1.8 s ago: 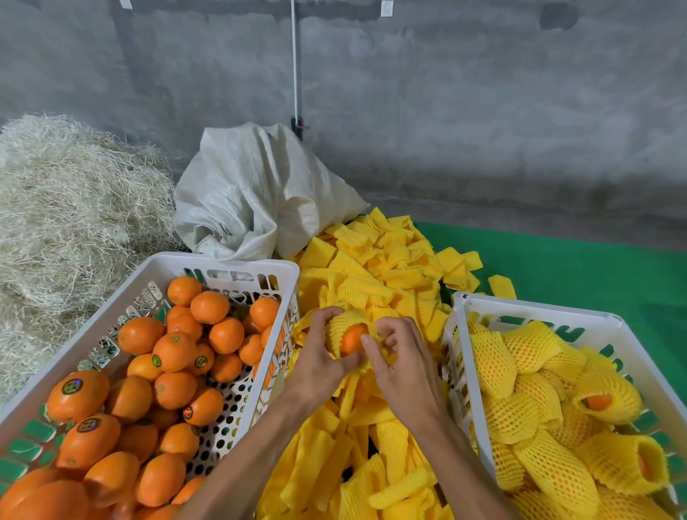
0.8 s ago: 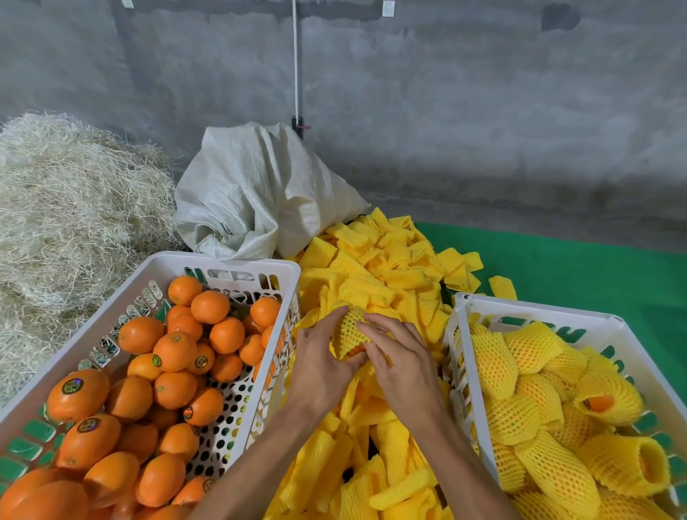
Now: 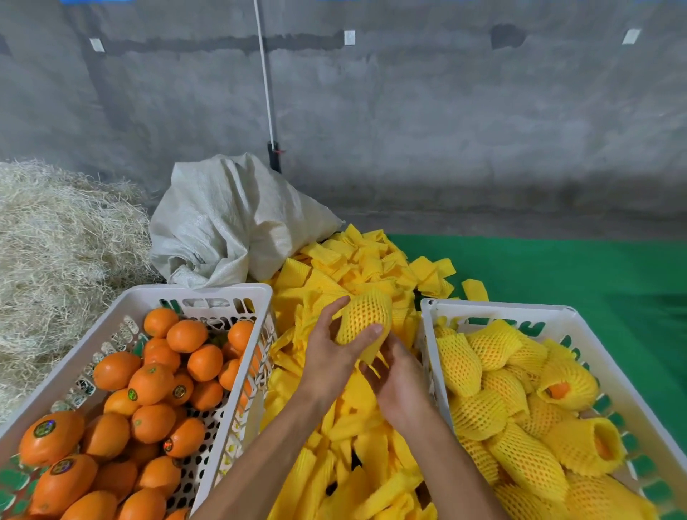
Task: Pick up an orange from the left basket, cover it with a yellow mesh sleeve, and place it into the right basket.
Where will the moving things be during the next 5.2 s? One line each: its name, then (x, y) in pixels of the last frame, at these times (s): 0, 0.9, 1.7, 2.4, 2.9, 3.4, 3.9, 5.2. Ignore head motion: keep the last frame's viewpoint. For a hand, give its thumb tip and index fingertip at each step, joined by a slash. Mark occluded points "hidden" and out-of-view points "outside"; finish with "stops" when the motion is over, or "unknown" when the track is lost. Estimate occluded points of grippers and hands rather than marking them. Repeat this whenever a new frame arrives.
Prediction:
orange: hidden hidden hidden (219, 446) (270, 340) (301, 355) (301, 365) (295, 365)
yellow mesh sleeve: hidden hidden hidden (287, 414) (328, 358) (320, 344) (341, 357) (325, 362)
left hand: (380, 326)/(352, 295) (335, 354)/(326, 327) (214, 494)/(194, 498) (223, 454)/(226, 435) (280, 341)/(259, 312) (311, 349)/(304, 341) (323, 347)/(318, 349) (317, 344)/(306, 352)
right hand: (389, 334)/(373, 324) (340, 374)/(338, 365) (286, 440)/(298, 427) (295, 426)/(305, 413) (322, 366)/(346, 375) (315, 364)/(323, 354) (342, 359)/(341, 363) (330, 360)/(330, 359)

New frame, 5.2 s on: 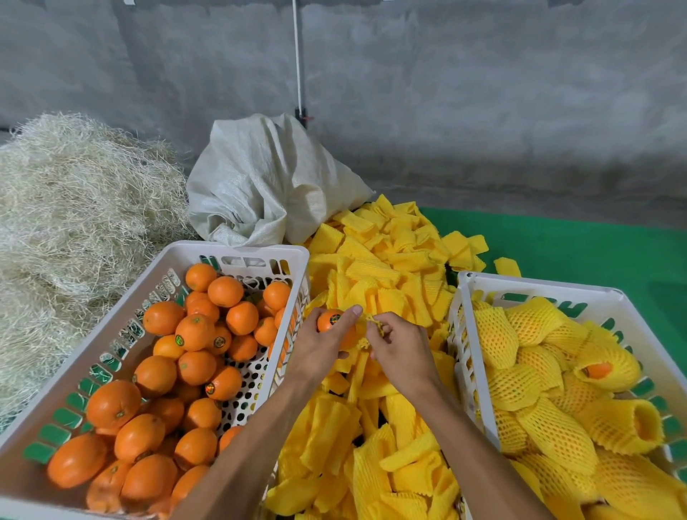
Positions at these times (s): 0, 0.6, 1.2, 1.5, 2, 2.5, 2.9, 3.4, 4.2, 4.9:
orange: (334, 325) (356, 331) (348, 327) (354, 327) (339, 316) (349, 323) (342, 323) (350, 323) (351, 314) (410, 291)
yellow mesh sleeve: (363, 325) (378, 322) (364, 314) (352, 310) (344, 301) (349, 307) (340, 309) (347, 310) (350, 306) (412, 289)
left hand: (357, 306)/(343, 314) (369, 324)/(348, 320) (362, 310)/(342, 311) (367, 335)/(343, 321) (352, 318)/(321, 314) (366, 328)/(348, 296) (356, 315)/(322, 304) (364, 320)/(338, 298) (354, 309)/(331, 288) (421, 298)/(407, 269)
right hand: (368, 322)/(367, 322) (383, 318)/(382, 318) (370, 317)/(368, 304) (378, 317)/(375, 302) (371, 315)/(366, 306) (372, 321)/(370, 301) (366, 325)/(362, 310) (371, 320)/(371, 298) (368, 322)/(364, 314) (424, 309)/(410, 299)

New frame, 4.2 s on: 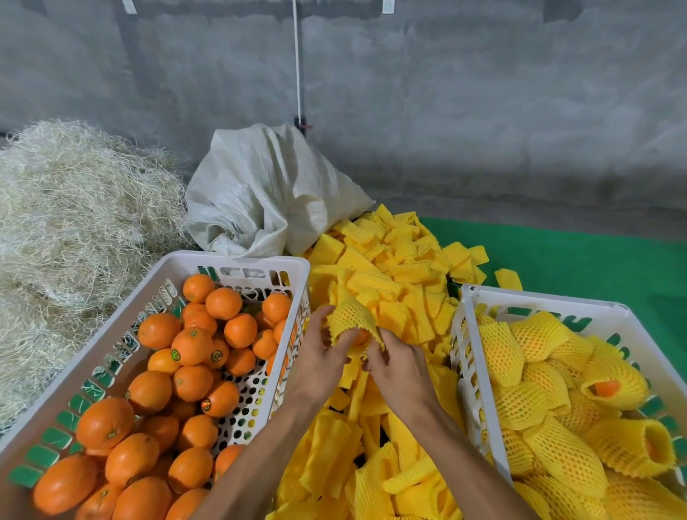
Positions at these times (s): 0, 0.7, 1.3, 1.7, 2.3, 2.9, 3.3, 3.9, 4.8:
orange: (353, 328) (414, 306) (530, 392) (548, 470) stops
yellow mesh sleeve: (352, 319) (416, 304) (530, 392) (548, 470) stops
orange: (229, 461) (229, 461) hidden hidden (223, 477) (251, 333) (358, 334) (334, 332) (389, 357)
yellow mesh sleeve: hidden hidden hidden hidden hidden (342, 350) (374, 320) (366, 325) (388, 335)
left hand: (357, 325)/(333, 302) (427, 314)/(412, 284) (549, 359)/(512, 317) (335, 334)/(337, 316) (243, 473)/(250, 444) (280, 339)/(257, 307) (361, 329)/(370, 319) (352, 329)/(343, 321) (398, 353)/(396, 345)
right hand: (371, 338)/(367, 329) (429, 324)/(414, 314) unknown

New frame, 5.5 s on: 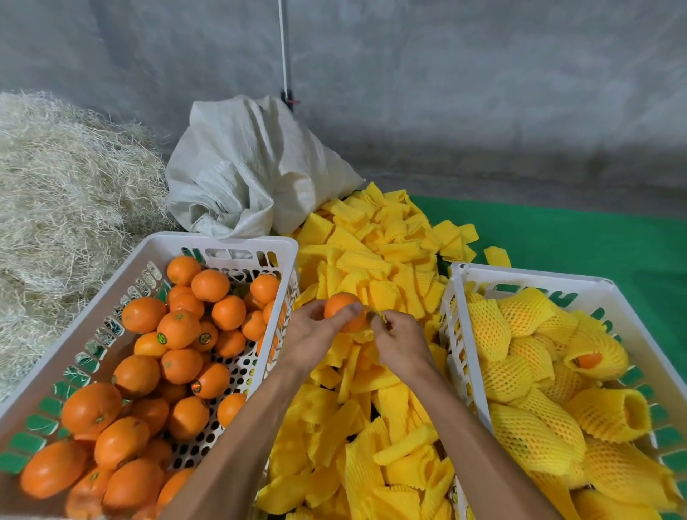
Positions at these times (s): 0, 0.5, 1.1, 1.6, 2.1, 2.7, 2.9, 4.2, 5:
orange: (345, 311) (351, 322) (348, 328) (358, 322) (340, 324) (358, 313) (354, 318) (335, 305) (352, 309)
yellow mesh sleeve: (371, 319) (370, 309) (356, 312) (370, 300) (335, 302) (349, 295) (348, 297) (334, 289) (349, 295)
left hand: (360, 302)/(347, 312) (376, 336)/(356, 305) (374, 342)/(354, 314) (359, 304)/(356, 305) (331, 293)/(340, 315) (369, 317)/(334, 298) (374, 329)/(340, 278) (354, 300)/(319, 289) (364, 313)/(333, 300)
right hand: (374, 314)/(378, 336) (373, 305)/(374, 304) (360, 309)/(362, 305) (375, 299)/(374, 292) (345, 312)/(347, 304) (374, 298)/(369, 286) (371, 302)/(367, 289) (360, 309)/(362, 293) (377, 309)/(376, 304)

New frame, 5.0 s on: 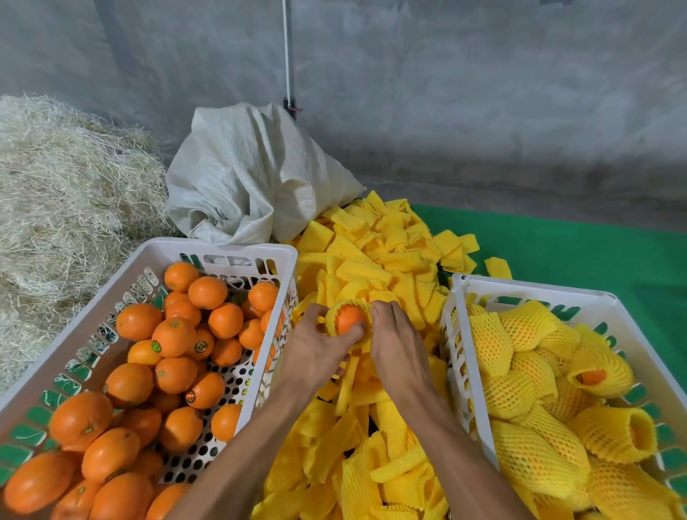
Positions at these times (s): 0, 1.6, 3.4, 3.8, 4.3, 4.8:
orange: (350, 319) (344, 315) (618, 453) hidden hidden hidden
yellow mesh sleeve: (348, 305) (344, 311) (618, 453) hidden hidden hidden
orange: (225, 421) (225, 421) (225, 421) (225, 421) (230, 429) (248, 325)
left hand: (363, 324)/(331, 310) (360, 319)/(328, 283) (372, 284)/(381, 277) (236, 320)/(245, 321) (227, 454)/(252, 414) (277, 326)/(258, 294)
right hand: (376, 320)/(375, 314) (370, 321)/(370, 304) (359, 352)/(374, 315) (332, 399)/(333, 354) (355, 391)/(353, 366) (345, 356)/(356, 356)

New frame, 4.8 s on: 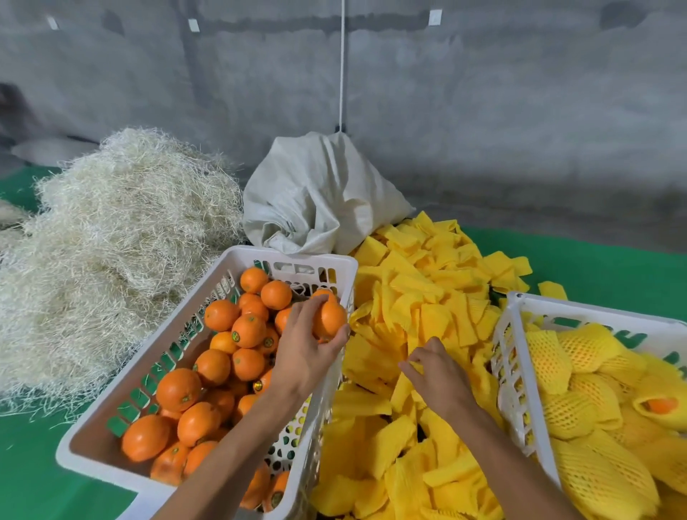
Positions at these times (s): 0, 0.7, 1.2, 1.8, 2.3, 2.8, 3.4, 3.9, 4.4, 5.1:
orange: (330, 318) (392, 329) (390, 329) (395, 336) (435, 342) (430, 341) (403, 324) (412, 328) (406, 329) (417, 327)
yellow mesh sleeve: (413, 370) (416, 337) (411, 336) (418, 344) (443, 341) (434, 338) (424, 335) (429, 333) (406, 318) (412, 315)
left hand: (348, 324)/(331, 295) (413, 324)/(413, 327) (404, 336)/(402, 319) (421, 345)/(389, 318) (446, 344)/(441, 342) (438, 333)/(439, 342) (423, 330)/(400, 320) (414, 326)/(406, 318) (426, 340)/(396, 319) (422, 327)/(407, 311)
right hand: (401, 361)/(411, 362) (423, 317)/(415, 329) (429, 326)/(422, 328) (423, 342)/(422, 331) (430, 348)/(436, 340) (422, 349)/(426, 352) (426, 333)/(422, 331) (431, 322)/(427, 322) (425, 324)/(422, 321) (438, 317)/(436, 317)

